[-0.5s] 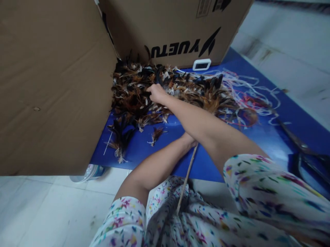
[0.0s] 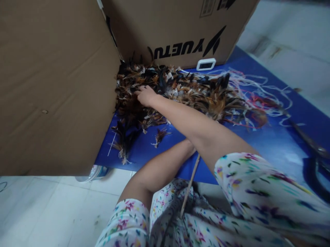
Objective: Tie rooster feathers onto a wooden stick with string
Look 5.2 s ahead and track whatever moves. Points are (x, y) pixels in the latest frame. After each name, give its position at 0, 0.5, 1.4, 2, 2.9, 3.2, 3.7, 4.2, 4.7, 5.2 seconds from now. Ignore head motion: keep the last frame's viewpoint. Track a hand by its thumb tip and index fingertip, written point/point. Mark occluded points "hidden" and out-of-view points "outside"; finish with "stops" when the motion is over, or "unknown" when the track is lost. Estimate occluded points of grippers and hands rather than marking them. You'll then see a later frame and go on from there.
wooden stick with feather bunch: hidden (205, 130) (203, 120) (211, 123) (210, 122) (208, 119) (210, 119) (217, 120) (217, 120) (216, 124)
slender brown feather tuft: hidden (148, 66) (235, 106) (225, 108) (225, 104) (223, 102) hidden hidden hidden hidden
right hand: (141, 100)/(139, 102) (148, 79)/(145, 76) (237, 103)/(242, 96) (227, 109)/(227, 101) (228, 102)/(231, 98) (227, 104)/(225, 109) (212, 106)/(223, 115) (216, 103)/(222, 111) (218, 104)/(221, 110) (214, 108)/(222, 113)

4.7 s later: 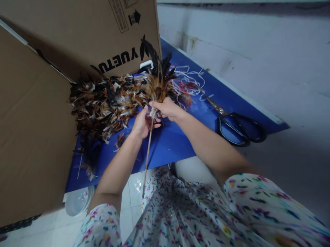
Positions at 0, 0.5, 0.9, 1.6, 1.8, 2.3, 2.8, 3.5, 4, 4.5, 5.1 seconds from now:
wooden stick with feather bunch: (153, 115) (154, 118) (155, 119) (155, 120) (154, 120) (154, 121) (153, 122) (156, 124) (157, 126) (157, 127) (154, 123)
fluffy golden feather tuft: hidden hidden hidden hidden hidden hidden hidden hidden hidden (90, 108) (114, 104)
left hand: (149, 103)/(155, 111) (153, 107)/(155, 111) (155, 110)/(158, 116) (156, 115)/(160, 117) (156, 115)/(158, 118) (157, 115)/(156, 119) (158, 116)/(158, 120) (161, 122)/(158, 120) unknown
right hand: (149, 103)/(152, 107) (148, 106)/(154, 109) (149, 108)/(154, 113) (149, 111)/(153, 115) (148, 111)/(153, 113) (148, 113)/(153, 114) (146, 114)/(154, 116) (119, 106)/(114, 105) (90, 118)/(88, 118) (94, 109)/(91, 110) (120, 111)/(123, 110)

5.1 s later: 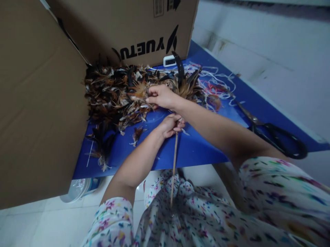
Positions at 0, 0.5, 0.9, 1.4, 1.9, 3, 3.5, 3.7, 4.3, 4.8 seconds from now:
fluffy golden feather tuft: (141, 92) (148, 91) (154, 84) (194, 81) (189, 92) (183, 98) (183, 95) (182, 96) hidden hidden
left hand: (183, 118)/(182, 119) (184, 113)/(182, 116) (183, 112)/(183, 116) (186, 111)/(182, 116) (177, 109)/(182, 114) (179, 107)/(183, 114) (184, 107)/(185, 113) (186, 107)/(185, 114) (185, 118)/(182, 119) (184, 121)/(183, 119)
right hand: (145, 101)/(149, 100) (148, 103)/(154, 100) (152, 96)/(157, 100) (186, 86)/(188, 90) (181, 103)/(188, 101) (178, 110)/(183, 108) (179, 107)/(183, 107) (179, 107)/(183, 107) (161, 117)/(158, 116) (155, 118)/(154, 120)

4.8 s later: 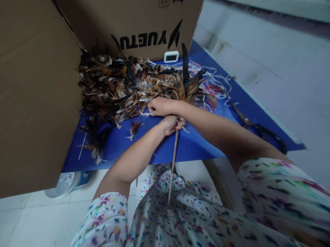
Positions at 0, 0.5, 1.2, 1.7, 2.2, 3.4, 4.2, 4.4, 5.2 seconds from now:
small feather tuft with white base: (150, 113) (179, 96) (179, 105) (179, 108) hidden hidden hidden hidden hidden
left hand: (182, 117)/(182, 115) (182, 109)/(183, 113) (183, 111)/(184, 114) (185, 112)/(183, 115) (185, 111)/(183, 113) (184, 111)/(183, 113) (187, 114)/(184, 114) (184, 110)/(183, 113) (187, 111)/(184, 114)
right hand: (153, 113)/(152, 114) (178, 96)/(176, 95) (177, 105)/(177, 102) (183, 106)/(179, 110) (184, 107)/(179, 110) (181, 103)/(183, 107) (181, 106)/(181, 107) (184, 104)/(186, 106) (173, 100)/(175, 103)

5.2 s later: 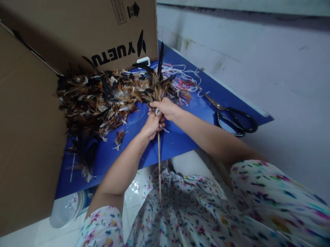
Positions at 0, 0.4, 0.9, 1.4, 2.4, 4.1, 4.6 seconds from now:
left hand: (163, 112)/(161, 115) (156, 106)/(165, 113) (158, 104)/(163, 112) (165, 108)/(161, 114) (163, 110)/(159, 115) unknown
right hand: (149, 104)/(151, 107) (151, 100)/(153, 107) (150, 102)/(151, 109) (149, 102)/(152, 110) (149, 104)/(152, 108) (105, 112)/(104, 113) (102, 99)/(97, 100)

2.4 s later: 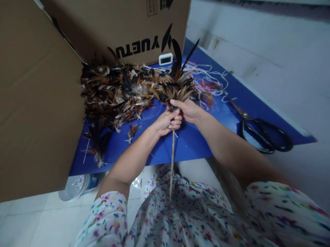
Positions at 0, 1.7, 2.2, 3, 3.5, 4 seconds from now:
tan and white feather tuft: hidden hidden hidden (111, 89) (125, 104) (125, 117)
right hand: (168, 102)/(170, 106) (122, 104)/(120, 105) (120, 91)/(115, 91) (126, 90)/(123, 87) (134, 96)/(128, 100) (125, 108)/(120, 107)

